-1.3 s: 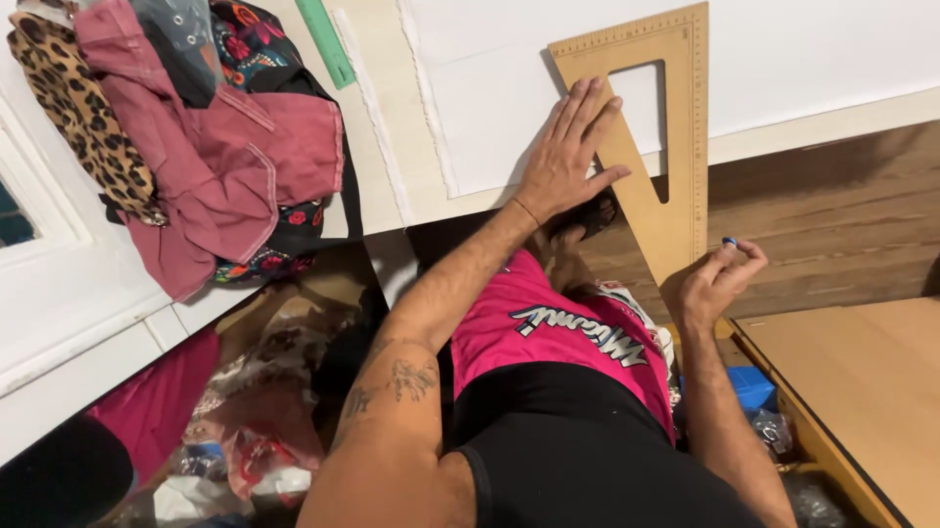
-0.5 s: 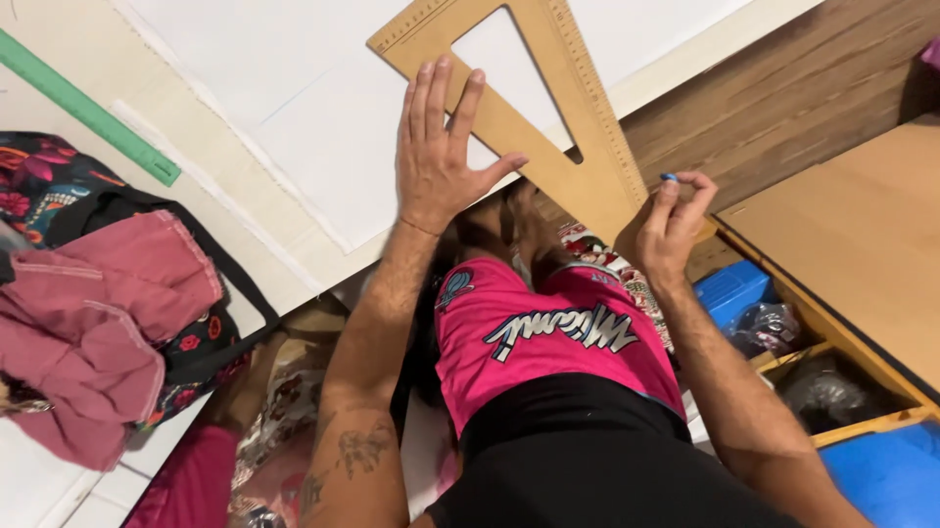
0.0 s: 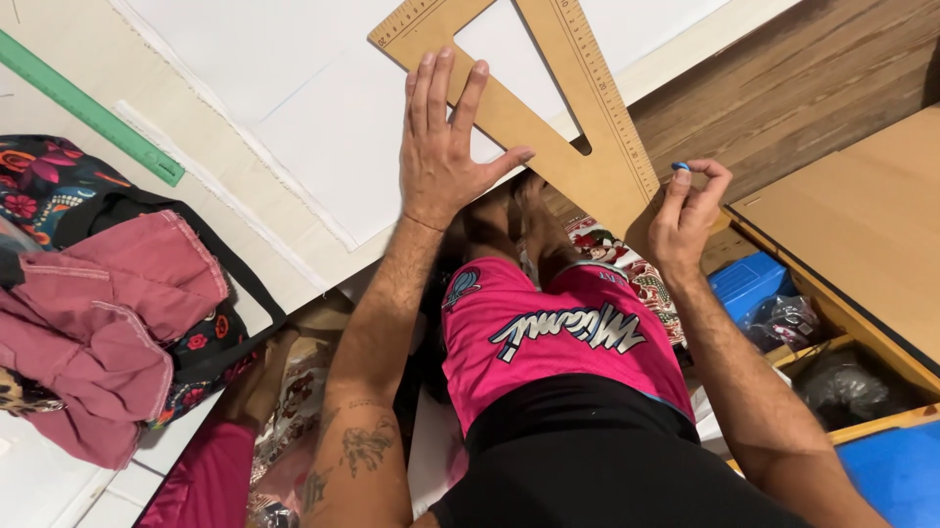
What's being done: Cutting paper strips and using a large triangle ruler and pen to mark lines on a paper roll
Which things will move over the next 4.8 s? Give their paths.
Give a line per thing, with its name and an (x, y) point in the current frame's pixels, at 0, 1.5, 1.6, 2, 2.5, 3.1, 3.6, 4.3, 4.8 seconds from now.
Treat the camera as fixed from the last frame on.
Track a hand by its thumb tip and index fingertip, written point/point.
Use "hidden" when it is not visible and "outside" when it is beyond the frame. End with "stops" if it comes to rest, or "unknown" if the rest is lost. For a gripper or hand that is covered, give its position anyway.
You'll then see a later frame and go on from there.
wooden triangle ruler: (590, 120) (565, 108) (564, 118) (575, 108) (613, 91) (722, 29) (728, 31) (739, 26) outside
blue marking pen: (681, 167) hidden hidden (336, 184) (720, 170) (828, 116) (834, 119) (907, 84) hidden
left hand: (538, 150)/(481, 65) (533, 158)/(479, 62) (528, 159)/(477, 70) (529, 163)/(480, 70) (571, 135)/(507, 36) (665, 64)/outside (673, 64)/outside (671, 69)/outside (684, 64)/outside

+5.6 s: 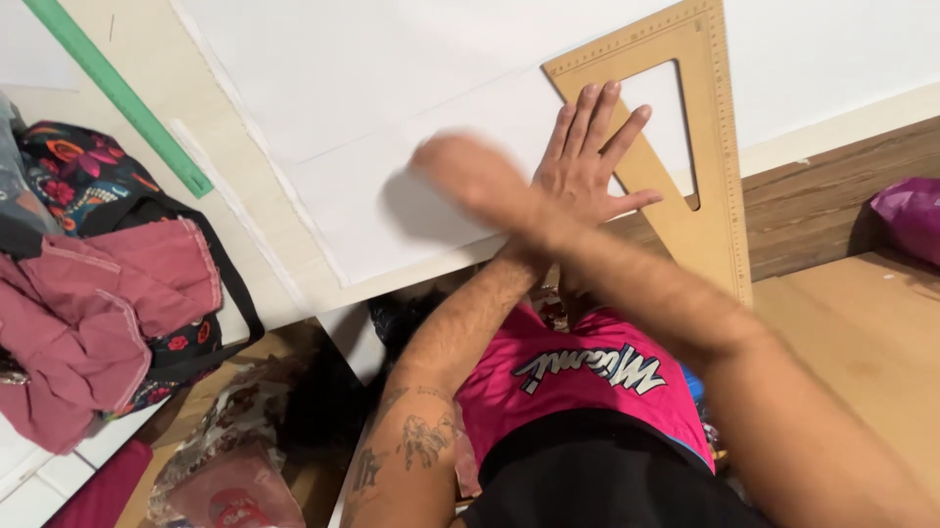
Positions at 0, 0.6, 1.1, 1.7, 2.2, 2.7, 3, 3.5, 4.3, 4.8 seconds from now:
wooden triangle ruler: (711, 169) (719, 166) (781, 152) (823, 137) (836, 130) (859, 121) (859, 116) (857, 122) (869, 105) outside
blue marking pen: hidden (791, 254) (847, 244) (894, 230) outside hidden hidden hidden (921, 230) outside
left hand: (662, 201)/(645, 108) (674, 195)/(656, 95) (735, 171)/(728, 74) (773, 154)/(773, 53) (778, 155)/(775, 49) (804, 153)/(790, 40) (806, 154)/(790, 40) (800, 160)/(798, 50) (845, 136)/(853, 12) (923, 101)/outside
right hand: (430, 187)/(417, 153) (795, 258)/(797, 255) (852, 250)/(853, 248) (902, 234)/(900, 234) outside outside outside (537, 186)/(524, 178) (934, 232)/(934, 228) outside

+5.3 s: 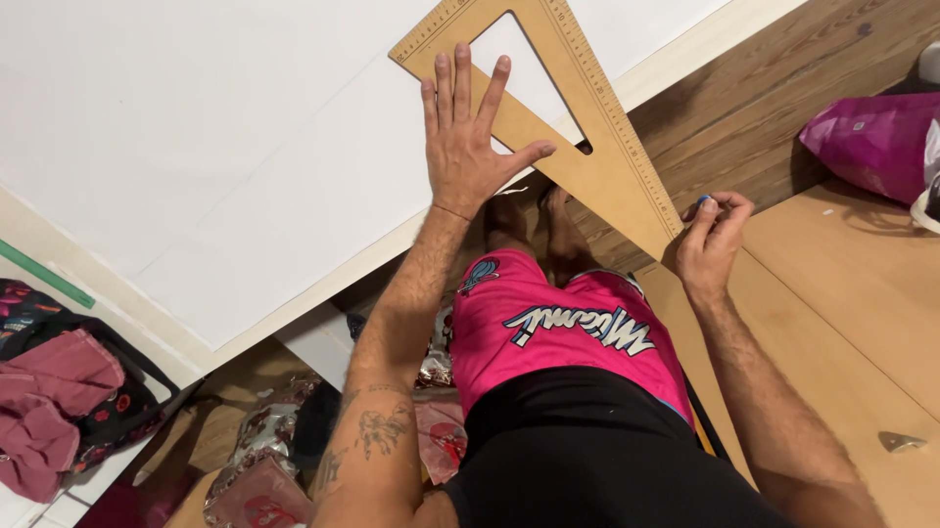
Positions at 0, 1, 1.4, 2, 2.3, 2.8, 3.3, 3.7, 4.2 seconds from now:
wooden triangle ruler: (590, 114) (574, 100) (554, 96) (555, 92) (556, 99) (594, 103) (593, 107) (622, 88) (654, 66)
blue marking pen: (705, 199) hidden hidden hidden hidden (698, 190) (699, 188) (734, 174) (771, 152)
left hand: (558, 146)/(502, 60) (551, 140)/(498, 48) (541, 140)/(489, 49) (530, 132)/(476, 69) (544, 140)/(487, 52) (558, 143)/(503, 49) (561, 136)/(509, 49) (589, 120)/(539, 26) (622, 101)/(572, 1)
right hand: (713, 202)/(713, 200) outside outside (413, 37)/(409, 38) (313, 226)/(293, 223) (701, 194)/(707, 192) (702, 194)/(703, 192) (738, 177)/(740, 176) (777, 157)/(780, 157)

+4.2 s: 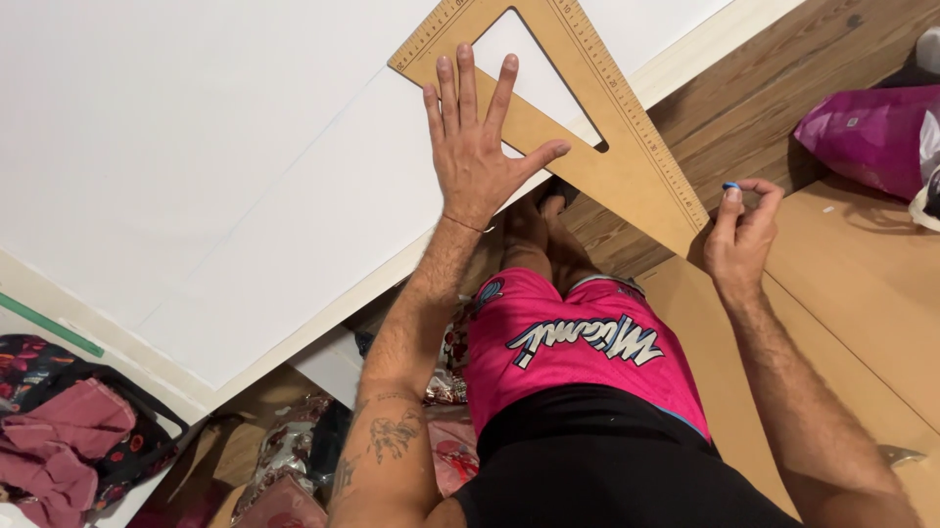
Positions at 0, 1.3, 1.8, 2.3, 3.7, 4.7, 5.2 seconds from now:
wooden triangle ruler: (602, 111) (605, 107) (585, 89) (575, 91) (619, 84) outside outside
blue marking pen: (730, 186) outside outside outside hidden (885, 128) outside
left hand: (573, 147)/(510, 61) (578, 151)/(519, 58) (570, 143)/(515, 49) (561, 147)/(513, 46) (594, 132)/(531, 37) (742, 34)/outside (746, 31)/outside
right hand: (735, 192)/(740, 190) outside unknown

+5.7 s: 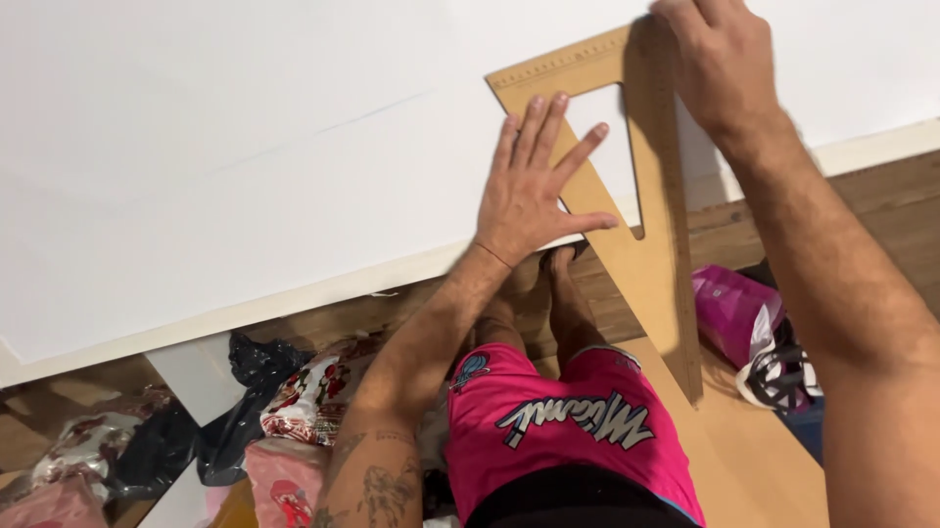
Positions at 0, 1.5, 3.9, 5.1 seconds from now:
wooden triangle ruler: (656, 194) (660, 201) (762, 230) (822, 163)
blue marking pen: hidden (725, 307) hidden (871, 281)
left hand: (620, 229)/(602, 124) (631, 227)/(621, 126) (738, 200)/(729, 97) (794, 186)/(802, 78)
right hand: (667, 14)/(663, 4) (730, 312)/(736, 305) unknown

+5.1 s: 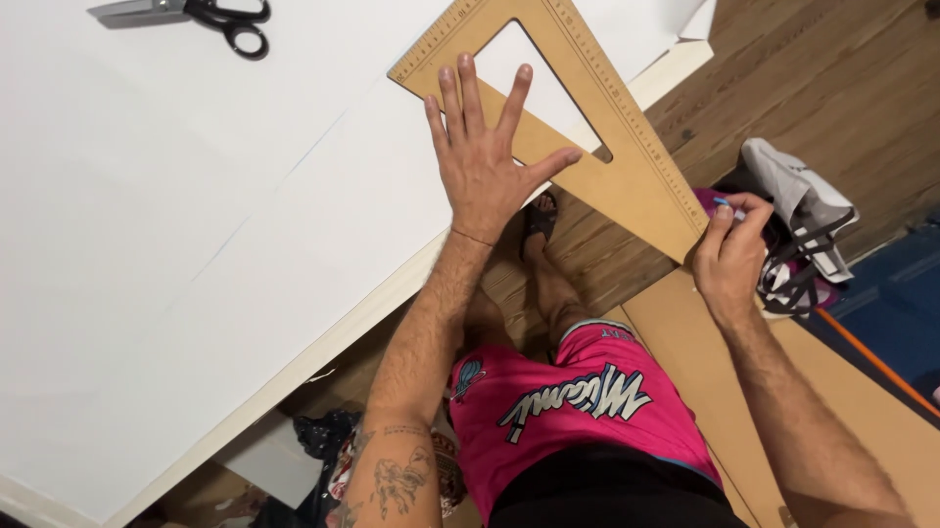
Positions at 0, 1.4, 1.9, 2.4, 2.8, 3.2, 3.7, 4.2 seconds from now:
wooden triangle ruler: (605, 120) (624, 104) (622, 97) (627, 75) (639, 92) (653, 90) (674, 82) (680, 76)
blue marking pen: (721, 202) hidden hidden hidden hidden (753, 155) (779, 148) (791, 140)
left hand: (584, 155)/(524, 68) (602, 147)/(543, 55) (607, 140)/(550, 48) (599, 119)/(552, 48) (617, 135)/(558, 43) (627, 134)/(567, 36) (649, 114)/(593, 14) (654, 111)/(574, 5)

